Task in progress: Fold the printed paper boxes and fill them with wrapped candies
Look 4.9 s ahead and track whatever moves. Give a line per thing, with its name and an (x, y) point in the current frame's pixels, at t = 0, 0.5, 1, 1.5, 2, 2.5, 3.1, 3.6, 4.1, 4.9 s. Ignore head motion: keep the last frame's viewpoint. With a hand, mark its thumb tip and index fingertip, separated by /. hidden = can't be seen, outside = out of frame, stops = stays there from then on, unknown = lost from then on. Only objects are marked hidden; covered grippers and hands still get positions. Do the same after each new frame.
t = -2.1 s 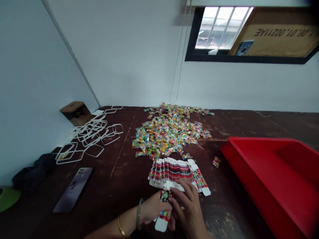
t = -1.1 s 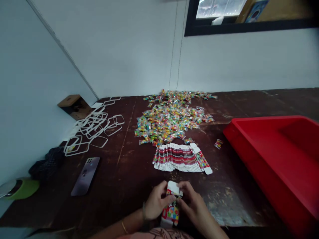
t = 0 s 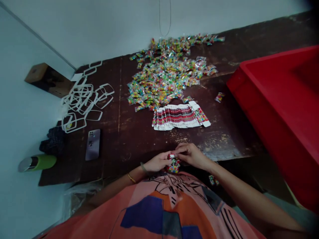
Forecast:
colorful printed paper box: (173, 163) (173, 164) (158, 145) (177, 146) (176, 147) (185, 148) hidden hidden hidden hidden
colorful printed paper box: (200, 114) (200, 114) (200, 114) (200, 114) (200, 114) (200, 114) (201, 113) (190, 136) (183, 146) (178, 162)
wrapped candy: (219, 97) (219, 97) (206, 122) (188, 156) hidden hidden hidden hidden hidden hidden
left hand: (176, 165)/(180, 157) (175, 163)/(180, 156) (162, 148)/(165, 143) (181, 153)/(181, 144) (175, 139)/(183, 146) (186, 144)/(191, 143) (189, 140)/(191, 138) (193, 146)/(196, 142) (192, 149)/(186, 150) (178, 153)/(184, 156)
right hand: (175, 156)/(171, 156) (184, 148)/(176, 148) (214, 125)/(215, 118) (193, 157)/(189, 151) (187, 141)/(184, 138) (190, 143)/(185, 140) (208, 131)/(204, 122) (196, 137)/(192, 129) (190, 144)/(189, 144) (184, 154)/(177, 153)

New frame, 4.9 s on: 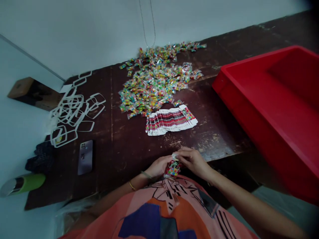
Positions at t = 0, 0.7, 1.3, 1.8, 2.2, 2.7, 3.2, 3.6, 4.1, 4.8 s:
colorful printed paper box: (173, 167) (171, 167) (163, 165) (156, 137) (169, 141) (176, 148) (177, 146) (212, 161) hidden hidden
colorful printed paper box: hidden hidden hidden hidden (190, 116) (190, 116) (190, 116) (190, 116) (176, 134) (179, 151)
wrapped candy: (177, 103) (177, 103) (176, 102) (179, 96) hidden hidden hidden hidden hidden hidden
left hand: (173, 158)/(179, 160) (167, 165)/(180, 158) (162, 166)/(166, 161) (159, 137)/(161, 132) (175, 147)/(175, 138) (178, 144)/(182, 146) (178, 146)/(183, 142) (186, 150)/(189, 142) (182, 135)/(186, 133) (183, 147)/(178, 147)
right hand: (177, 158)/(171, 158) (171, 160)/(168, 161) (181, 107)/(177, 104) (178, 99)/(179, 101) (176, 135)/(173, 137) (177, 144)/(173, 140) (183, 142)/(176, 138) (200, 147)/(194, 143) (190, 141)/(185, 137) (185, 142)/(184, 138)

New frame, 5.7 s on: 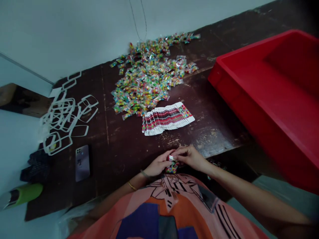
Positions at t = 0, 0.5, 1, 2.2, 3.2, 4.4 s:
colorful printed paper box: (172, 165) (164, 163) (146, 136) (170, 143) hidden hidden
colorful printed paper box: (184, 112) (184, 112) (184, 112) (184, 112) (177, 130) (174, 166)
left hand: (172, 164)/(176, 151) (163, 164)/(170, 149) (147, 140)/(149, 133) (172, 141)/(178, 137) (181, 133)/(183, 130) (175, 159)/(174, 154)
right hand: (173, 157)/(170, 157) (168, 137)/(163, 137) (149, 111)/(149, 114) (176, 139)/(171, 136) (189, 138)/(184, 134) (177, 164)/(176, 161)

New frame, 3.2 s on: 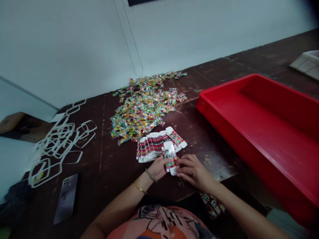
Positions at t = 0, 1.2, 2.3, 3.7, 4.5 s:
colorful printed paper box: (170, 158) (167, 201) (146, 196) (166, 172) hidden
left hand: (173, 161)/(176, 158) (169, 192)/(168, 185) (147, 203)/(151, 194) (168, 170)/(173, 168) (172, 166)/(176, 164)
right hand: (182, 167)/(177, 163) (171, 199)/(170, 194) (156, 143)/(150, 139) (170, 172)/(164, 171) (187, 152)/(182, 145)

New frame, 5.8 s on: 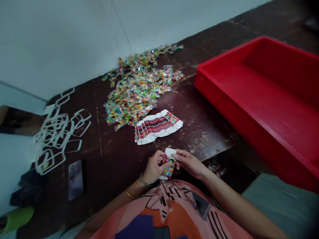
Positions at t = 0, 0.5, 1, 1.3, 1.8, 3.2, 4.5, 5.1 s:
colorful printed paper box: (168, 165) (160, 176) (155, 178) (146, 177) (144, 144) (159, 151) (205, 172) hidden
colorful printed paper box: (172, 119) (172, 119) (172, 119) (172, 119) (172, 119) (172, 119) (172, 119) (163, 137)
left hand: (173, 164)/(166, 160) (162, 168)/(163, 162) (160, 178)/(163, 159) (145, 179)/(151, 168) (145, 146)/(147, 139) (161, 148)/(166, 145) (181, 158)/(185, 151) (167, 138)/(169, 136)
right hand: (175, 155)/(172, 156) (161, 163)/(165, 172) (163, 178)/(152, 176) (161, 120)/(156, 117) (161, 102)/(159, 101) (161, 149)/(158, 146) (191, 149)/(186, 147) (172, 135)/(169, 129)

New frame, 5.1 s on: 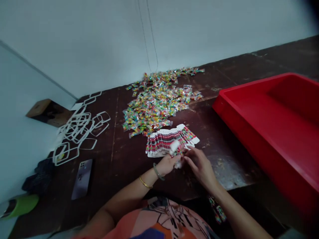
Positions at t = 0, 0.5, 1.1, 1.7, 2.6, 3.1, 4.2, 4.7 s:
colorful printed paper box: (176, 154) (177, 186) (172, 193) (168, 193) (158, 190) (161, 154) (174, 170) (175, 168)
wrapped candy: hidden hidden hidden (167, 123) (167, 123) hidden (174, 160) hidden
left hand: (184, 157)/(185, 155) (188, 194)/(185, 189) (172, 189)/(173, 187) (169, 194)/(173, 174) (158, 193)/(165, 182) (163, 156)/(163, 150) (179, 173)/(178, 159) (174, 166)/(179, 167)
right hand: (189, 156)/(185, 148) (183, 179)/(184, 182) (175, 191)/(173, 187) (167, 186)/(165, 184) (176, 131)/(173, 131) unknown

